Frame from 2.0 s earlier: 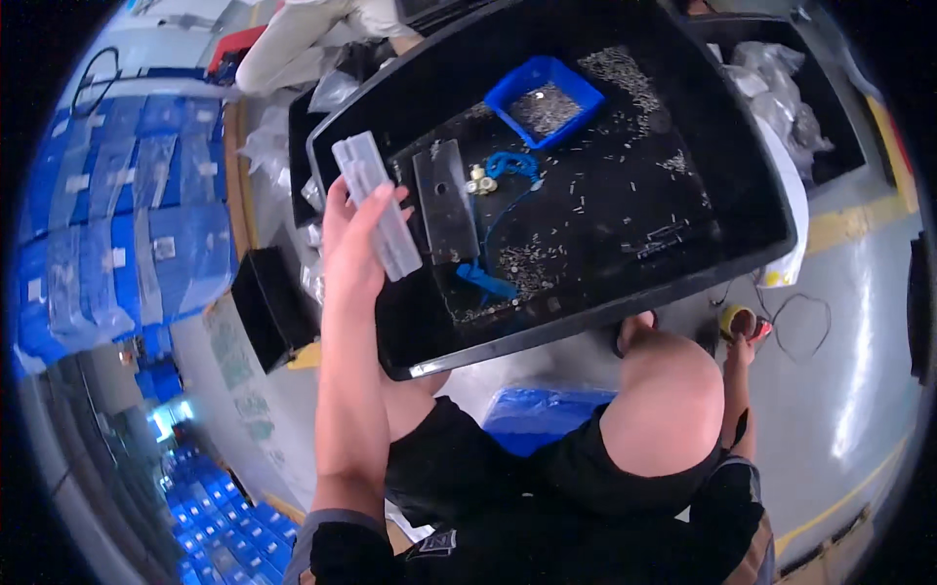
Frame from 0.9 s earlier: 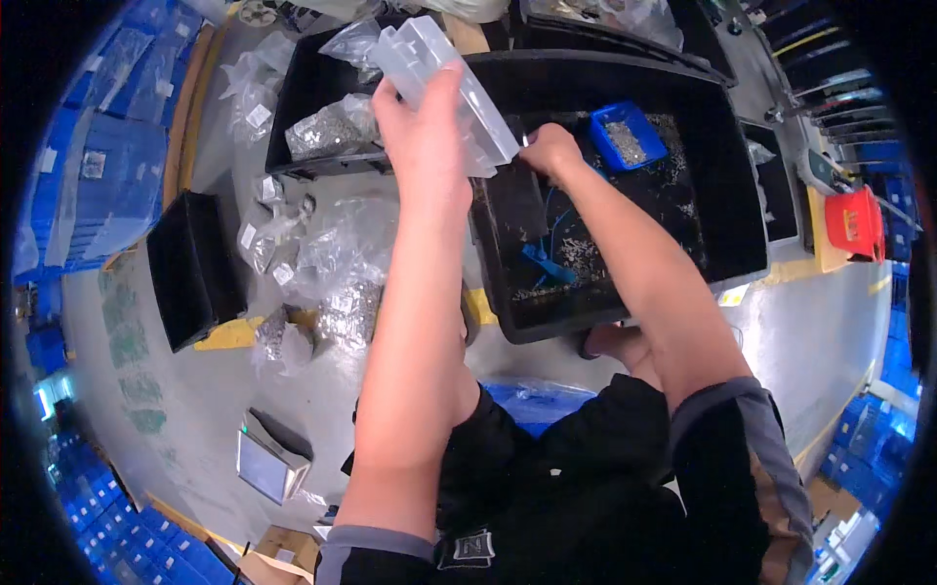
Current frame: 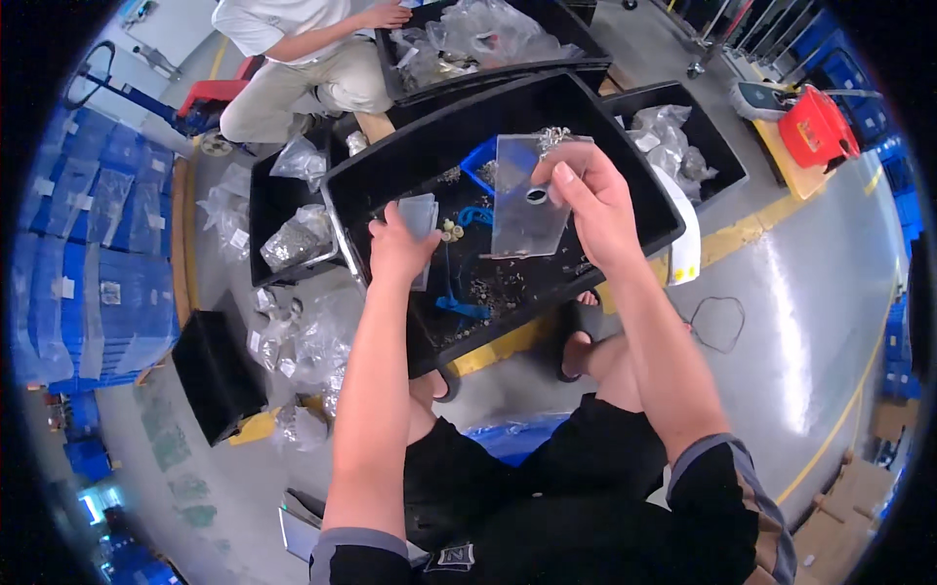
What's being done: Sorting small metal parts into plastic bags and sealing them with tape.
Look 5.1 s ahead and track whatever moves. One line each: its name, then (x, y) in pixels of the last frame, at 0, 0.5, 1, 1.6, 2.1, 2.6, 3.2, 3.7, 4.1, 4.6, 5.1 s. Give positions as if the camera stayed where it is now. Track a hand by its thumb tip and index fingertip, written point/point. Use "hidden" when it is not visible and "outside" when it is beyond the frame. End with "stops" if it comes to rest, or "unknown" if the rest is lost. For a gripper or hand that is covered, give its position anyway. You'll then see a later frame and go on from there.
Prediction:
clear hinged plastic case: (419, 234) (402, 213) stops
clear plastic plate with hole: (533, 196) (528, 217) (525, 211) (531, 194) (545, 179) (548, 181) (513, 185) (522, 185) (528, 179) (537, 172) (543, 165)
dark hex key: (527, 137) (472, 163) (429, 186) (440, 176) hidden hidden hidden hidden hidden hidden hidden
thin silver metal pin: (505, 257) (552, 269) (552, 273) (549, 250) (551, 238) (547, 241) (525, 244) (531, 244) (519, 243) (505, 243) (499, 221)
left hand: (436, 240)/(390, 203) (511, 190)/(497, 157) (398, 159)/(399, 162) (451, 179)/(449, 174) (464, 242)/(469, 232) (462, 195)/(473, 183) (461, 173)/(480, 188) (448, 168)/(476, 176) (452, 176)/(466, 179) (431, 178)/(442, 159) (483, 215)/(475, 212)
right hand: (558, 167)/(549, 162) (520, 189)/(513, 185) (528, 181)/(520, 178) (533, 163)/(526, 159) (541, 149)/(531, 143) (543, 148)/(531, 143) (520, 153)/(511, 149) (533, 151)/(522, 148) unknown

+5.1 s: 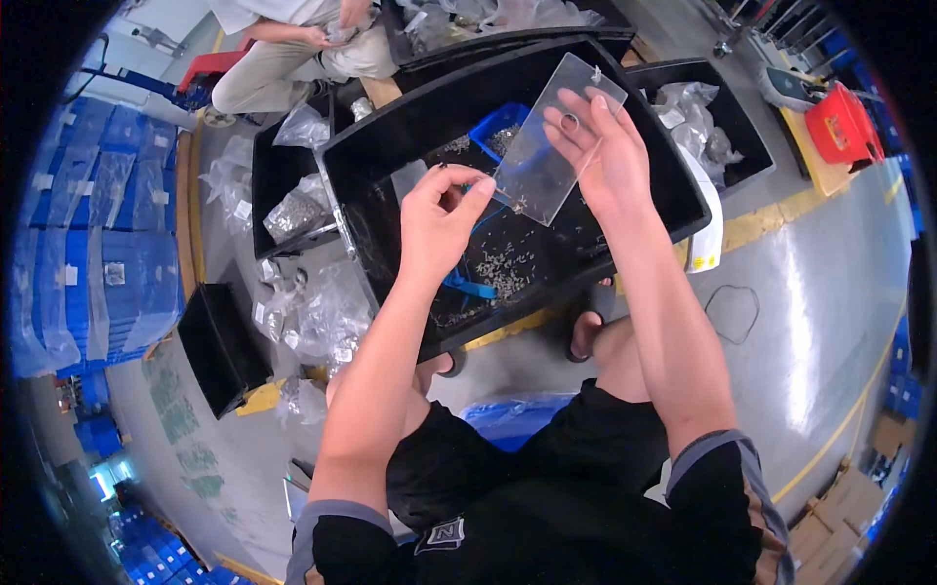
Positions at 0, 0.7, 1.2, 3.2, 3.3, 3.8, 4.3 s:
clear plastic plate with hole: (559, 140) (531, 149) (489, 184) (411, 128) (394, 128) (397, 133) (394, 138)
left hand: (490, 192)/(482, 188) (442, 167)/(463, 161) (482, 173)/(471, 175) (364, 123)/(378, 132) (349, 128)/(363, 135) (359, 129)/(371, 139) (347, 132)/(358, 138)
right hand: (600, 99)/(585, 94) (559, 106)/(545, 100) (510, 145)/(514, 112) (474, 198)/(473, 198) (488, 213)/(487, 212) (462, 197)/(463, 198) (500, 209)/(490, 178)

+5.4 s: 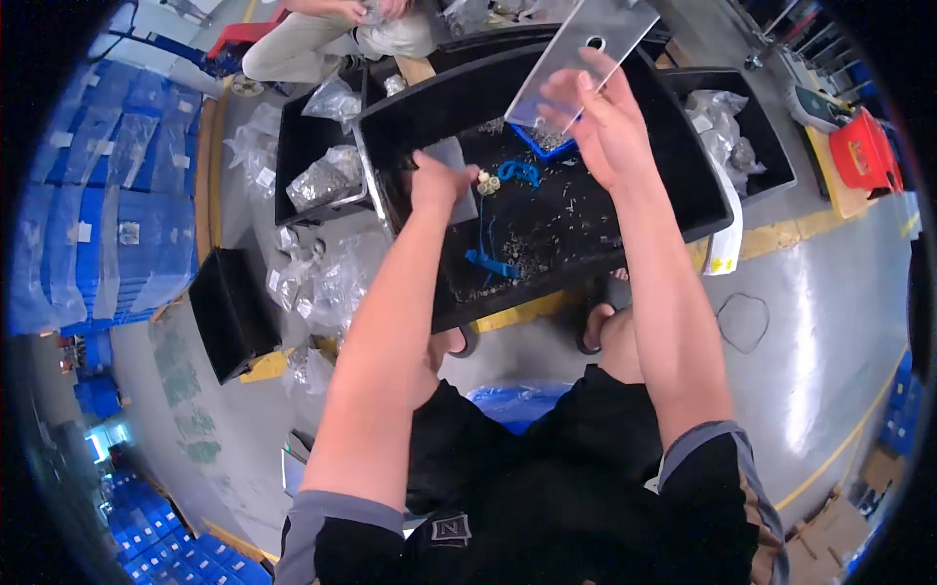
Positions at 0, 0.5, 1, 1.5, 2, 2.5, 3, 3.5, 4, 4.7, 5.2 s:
clear hinged plastic case: (451, 180) (473, 138) (521, 100) (533, 116) (543, 114) (529, 117) (520, 121) (511, 124) (516, 119) (500, 122) (506, 116)
clear plastic plate with hole: (581, 61) (603, 147) (642, 188) (607, 195) (611, 210) (634, 247) (634, 274) (622, 269) (621, 231) (604, 226) (605, 231)
red-handled metal file: hidden hidden (531, 131) (529, 141) (527, 151) (524, 163) (536, 167) (532, 166) (516, 167) hidden hidden
dark hex key: hidden hidden hidden hidden hidden hidden (413, 73) (421, 95) (525, 180) (519, 179) (528, 174)
thin silver metal pin: hidden hidden hidden hidden hidden (532, 136) (530, 148) (520, 151) hidden hidden hidden
left hand: (476, 164)/(416, 152) (483, 153)/(443, 126) (476, 110)/(484, 67) (476, 105)/(491, 21) (506, 148)/(516, 76) (433, 101)/(465, 52) (446, 103)/(444, 32) (426, 109)/(447, 37) (505, 139)/(515, 70) (494, 140)/(496, 128) (507, 154)/(501, 144)
right hand: (590, 73)/(580, 58) (569, 105)/(541, 108) (614, 100)/(520, 79) (580, 105)/(501, 97) (594, 112)/(516, 97) (627, 124)/(526, 87) (640, 145)/(533, 95) (623, 141)/(531, 94) (605, 123)/(521, 99) (582, 128)/(512, 106) (601, 122)/(523, 94)

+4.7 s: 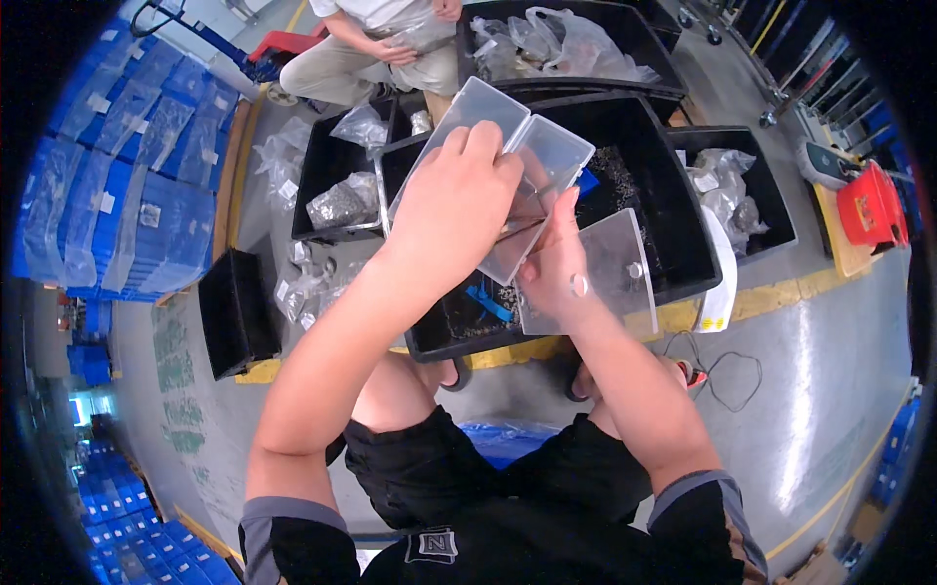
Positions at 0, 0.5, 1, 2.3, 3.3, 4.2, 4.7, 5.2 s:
clear hinged plastic case: (507, 175) (512, 170) (504, 167) (518, 174) (490, 141) (523, 170) (516, 163) (524, 147)
clear plastic plate with hole: (591, 279) (590, 284) (583, 276) (584, 296) (585, 297) (590, 291) (579, 292) (545, 282)
red-handled metal file: hidden hidden hidden (510, 203) (553, 168) (537, 189) (532, 196) (555, 180)
left hand: (498, 191)/(501, 181) (508, 206)/(504, 197) (531, 176)/(529, 167) (515, 98)/(533, 132) (562, 152)/(605, 101) (536, 163)/(551, 94) (492, 238)/(489, 216) (529, 200)/(527, 187)
right hand: (579, 187)/(521, 160) (596, 184)/(531, 150) (587, 187)/(523, 164) (589, 187)/(523, 154) (564, 185)/(525, 188) (602, 176)/(533, 145) (590, 178)/(545, 145) (561, 181)/(553, 137)

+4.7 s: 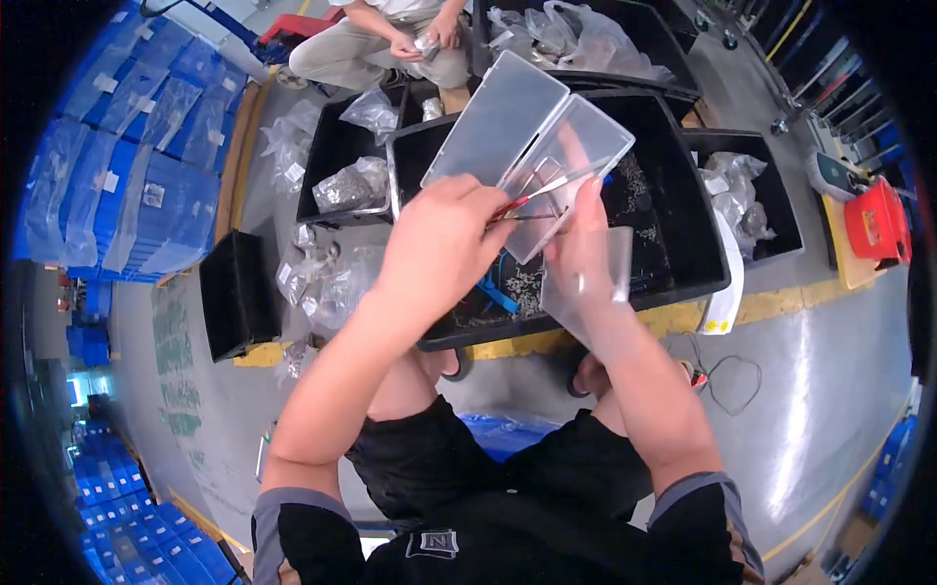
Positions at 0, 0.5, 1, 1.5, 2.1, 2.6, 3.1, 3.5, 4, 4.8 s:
clear hinged plastic case: (530, 154) (538, 138) (546, 130) (540, 142) (498, 171) (504, 174) (534, 226) (329, 274) (279, 398) (390, 435)
clear plastic plate with hole: (589, 287) (554, 275) (558, 258) (544, 262) (544, 229) (501, 261) (760, 360) (675, 293) (305, 346) (395, 426)
red-handled metal file: (545, 187) (568, 172) (576, 156) hidden hidden hidden (531, 258) (334, 293) hidden hidden
dark hex key: (530, 216) hidden hidden hidden hidden hidden (548, 251) hidden hidden hidden
left hand: (503, 228)/(501, 206) (540, 192)/(540, 179) (558, 183)/(561, 159) (571, 179)/(569, 168) (520, 186)/(508, 187) (438, 205)/(422, 176) (509, 248)/(519, 223) (302, 305)/(313, 275) (284, 433)/(273, 397) (391, 444)/(380, 447)
right hand: (605, 172)/(559, 137) (575, 174)/(568, 129) (581, 168)/(586, 123) (569, 197)/(571, 135) (534, 164)/(519, 175) (561, 198)/(519, 196) (788, 315)/(741, 292) (670, 242)/(631, 261) (308, 328)/(309, 342) (396, 339)/(394, 265)

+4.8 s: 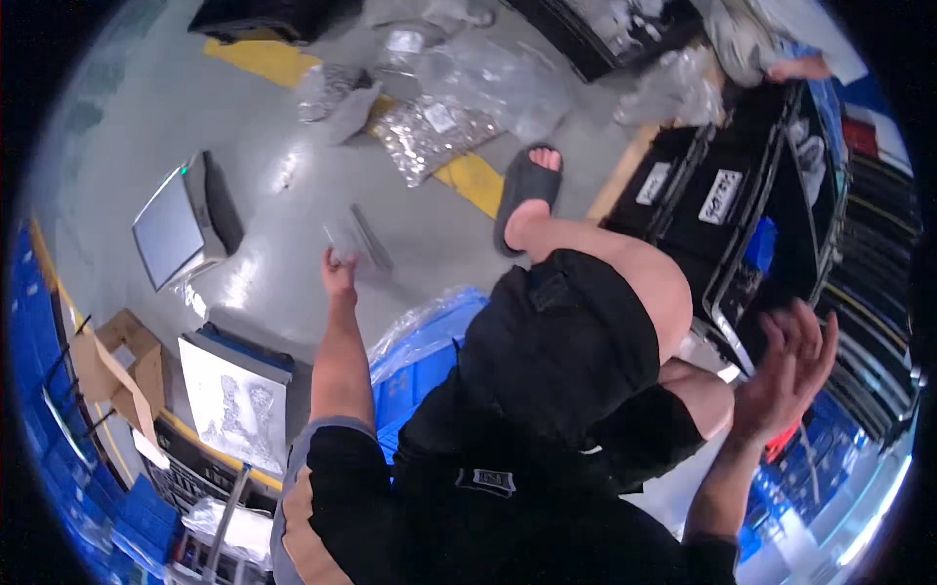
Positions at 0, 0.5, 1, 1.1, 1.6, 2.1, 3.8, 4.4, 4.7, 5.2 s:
red tape dispenser: (634, 378) (634, 378) (624, 374) (628, 383) (765, 439) (762, 401) hidden (771, 414) (781, 401) (802, 398)
left hand: (353, 256)/(332, 249) (414, 127)/(408, 109) (747, 224)/(757, 186) (739, 242)/(750, 207) (784, 380)/(781, 374) (778, 366)/(774, 361) unknown
right hand: (791, 353)/(826, 317) (610, 460)/(615, 465) (612, 367)/(601, 372) (614, 373)/(618, 379) (739, 439)/(767, 441) (731, 405)/(779, 389) (705, 382)/(704, 352) (728, 406)/(746, 363) (726, 400)/(745, 354) (734, 399)/(756, 350)

